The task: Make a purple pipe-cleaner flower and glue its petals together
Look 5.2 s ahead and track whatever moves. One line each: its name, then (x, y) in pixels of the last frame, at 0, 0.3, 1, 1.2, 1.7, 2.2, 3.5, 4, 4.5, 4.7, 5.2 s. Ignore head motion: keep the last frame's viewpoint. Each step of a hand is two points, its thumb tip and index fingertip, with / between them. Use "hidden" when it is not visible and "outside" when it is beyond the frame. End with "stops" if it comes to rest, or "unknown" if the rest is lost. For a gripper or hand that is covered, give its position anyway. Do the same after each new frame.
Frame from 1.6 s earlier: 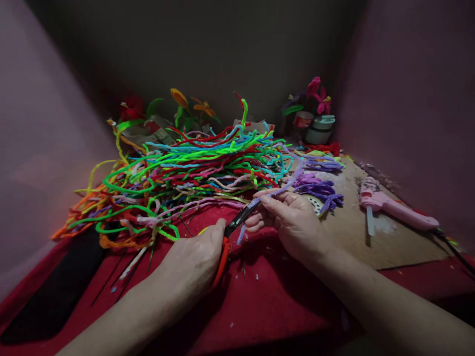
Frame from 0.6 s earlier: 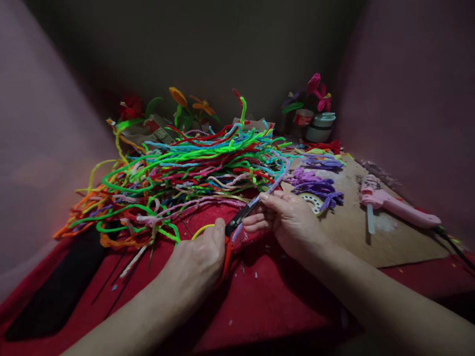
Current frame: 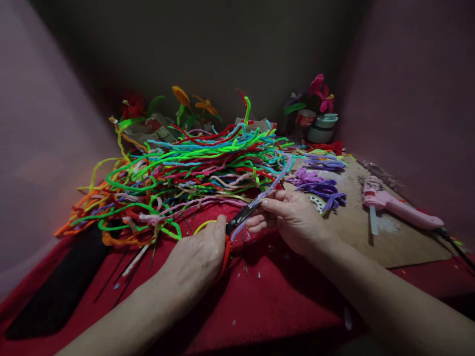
red and yellow handled scissors: (226, 232) (226, 234) (227, 233) (227, 234) (227, 234) (228, 235) (189, 204) (193, 209) (205, 214) stops
light purple pipe cleaner: (263, 196) (262, 197) (261, 198) (261, 199) (260, 200) (261, 199) (213, 222) (214, 215) (225, 226) stops
left hand: (214, 241)/(225, 222) (213, 242)/(226, 223) (216, 242)/(225, 228) (213, 245)/(225, 228) (217, 244)/(225, 230) (220, 246)/(227, 235) (225, 216)/(215, 195) (229, 223)/(225, 203) (232, 229)/(231, 205) stops
right hand: (258, 203)/(261, 205) (257, 204)/(259, 206) (256, 205)/(257, 206) (257, 205)/(258, 206) (256, 207)/(259, 207) (257, 207)/(259, 207) (232, 248)/(236, 253) (236, 242)/(240, 253) (232, 245)/(234, 254) (233, 243)/(237, 253) (235, 246)/(237, 246)

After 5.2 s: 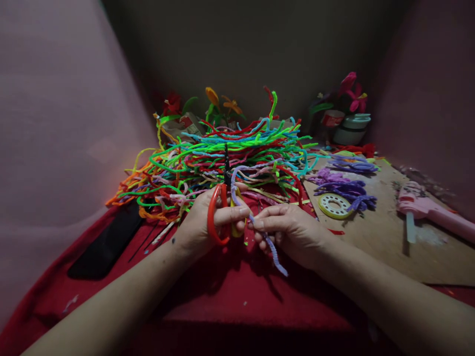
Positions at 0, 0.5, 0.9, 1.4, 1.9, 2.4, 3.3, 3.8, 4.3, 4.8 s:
red and yellow handled scissors: (226, 192) (222, 187) (216, 185) (200, 177) (201, 179) (225, 190) (236, 203) (239, 210) (241, 214) (219, 205)
light purple pipe cleaner: (245, 208) (238, 197) (233, 196) (230, 194) (231, 199) (249, 213) (271, 195) (276, 191) (278, 191) (273, 196)
left hand: (252, 209)/(250, 192) (250, 205)/(246, 185) (243, 197)/(239, 183) (226, 187)/(224, 194) (232, 188)/(228, 192) (249, 207)/(249, 208) (229, 212)/(241, 193) (236, 215)/(244, 198) (237, 220)/(249, 206) (217, 209)/(216, 206)
right hand: (253, 226)/(254, 228) (257, 219)/(258, 222) (259, 216)/(264, 220) (261, 213)/(268, 217) (261, 223)/(243, 226) (252, 218)/(252, 226) (273, 199)/(271, 203) (279, 201)/(277, 209) (279, 201)/(277, 207) (275, 202)/(270, 197)

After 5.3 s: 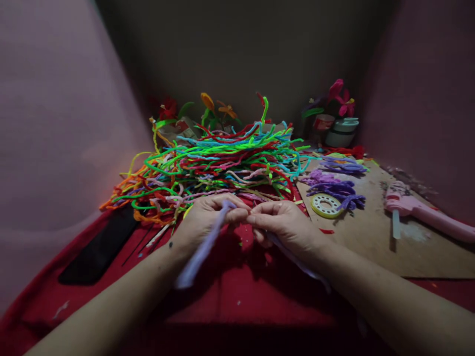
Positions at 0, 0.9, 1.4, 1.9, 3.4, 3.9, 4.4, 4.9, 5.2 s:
red and yellow handled scissors: hidden hidden hidden (220, 209) (231, 206) (234, 207) (237, 209) (237, 211) (238, 215)
light purple pipe cleaner: (249, 213) (228, 202) (226, 200) (237, 190) (262, 173) (263, 172) (266, 172) stops
left hand: (249, 211)/(250, 214) (224, 186)/(229, 194) (234, 194)/(232, 198) (217, 211)/(212, 211) (224, 212)/(239, 197) (225, 212)/(236, 198) (226, 213)/(235, 195) (226, 217)/(234, 202) (226, 221)/(236, 206)
right hand: (245, 218)/(250, 231) (242, 224)/(243, 233) (249, 227)/(247, 228) (256, 213)/(256, 212) (269, 195)/(270, 190) (271, 194)/(273, 191) stops

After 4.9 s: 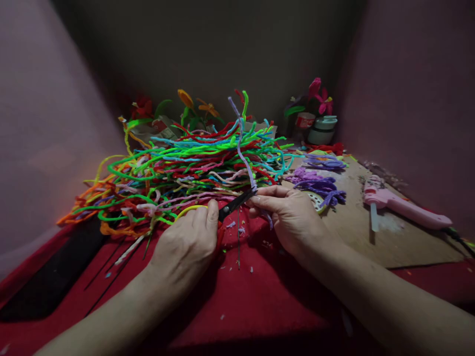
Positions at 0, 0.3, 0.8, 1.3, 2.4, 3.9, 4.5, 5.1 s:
red and yellow handled scissors: (219, 217) (220, 221) (222, 223) (214, 214) (179, 196) (205, 212) stops
light purple pipe cleaner: (249, 172) (248, 172) (249, 173) (243, 178) (201, 199) (220, 179) stops
left hand: (205, 225)/(215, 207) (206, 229)/(218, 211) (205, 234)/(217, 216) (214, 223)/(218, 211) (219, 205)/(209, 189) (200, 215)/(215, 199) (197, 216)/(212, 198) (195, 213)/(207, 196)
right hand: (252, 200)/(258, 195) (251, 200)/(257, 195) (248, 202)/(256, 198) (248, 201)/(252, 195) (222, 227)/(225, 231) (246, 199)/(245, 211) (246, 199)/(246, 206) (248, 199)/(244, 203)

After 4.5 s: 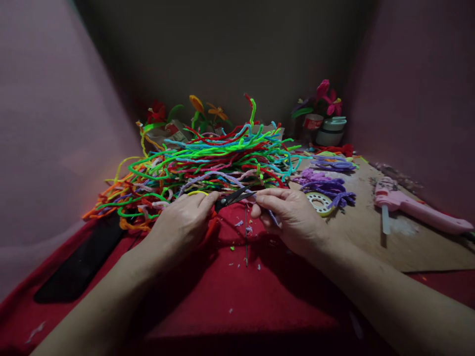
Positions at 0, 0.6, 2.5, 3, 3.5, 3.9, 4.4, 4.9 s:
red and yellow handled scissors: (215, 208) (214, 207) (176, 184) (205, 196) (212, 218) (216, 209) stops
light purple pipe cleaner: (229, 179) (229, 178) (194, 187) (233, 221) (280, 158) (244, 182) (246, 191) (242, 176)
left hand: (207, 213)/(221, 197) (206, 211)/(217, 195) (201, 189)/(197, 179) (229, 206)/(231, 203) (213, 224)/(222, 214) (230, 177)/(237, 180) (242, 183)/(241, 192) (241, 185)/(250, 187)
right hand: (254, 197)/(255, 204) (256, 197)/(252, 201) (244, 213)/(242, 219) (235, 233)/(216, 212) (290, 157)/(281, 159) (267, 173)/(259, 174) (252, 180)/(246, 176) (238, 204)/(233, 211)

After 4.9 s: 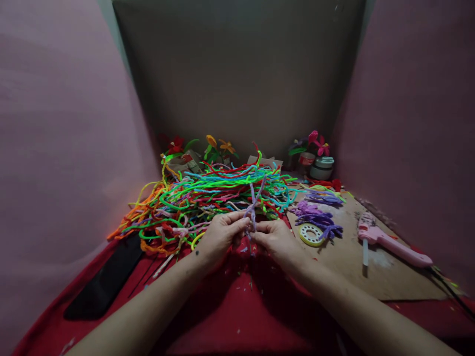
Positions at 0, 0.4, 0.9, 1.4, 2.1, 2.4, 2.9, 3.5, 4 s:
light purple pipe cleaner: (252, 212) (245, 213) (234, 212) (235, 212) (236, 215) (237, 216) (252, 209) (253, 214) (252, 216)
left hand: (252, 220)/(257, 220) (250, 222)/(256, 222) (241, 214)/(239, 223) (244, 215)/(242, 224) (245, 220)/(243, 224) (247, 223)/(244, 227) (256, 235)/(253, 239) (258, 243)/(258, 248) (260, 244)/(259, 249)
right hand: (248, 234)/(245, 240) (243, 228)/(245, 242) (241, 238)/(243, 250) (248, 232)/(250, 231) (246, 239)/(245, 242) (245, 237)/(245, 240) (252, 225)/(250, 225) (253, 228)/(254, 231) (254, 230)/(253, 232)

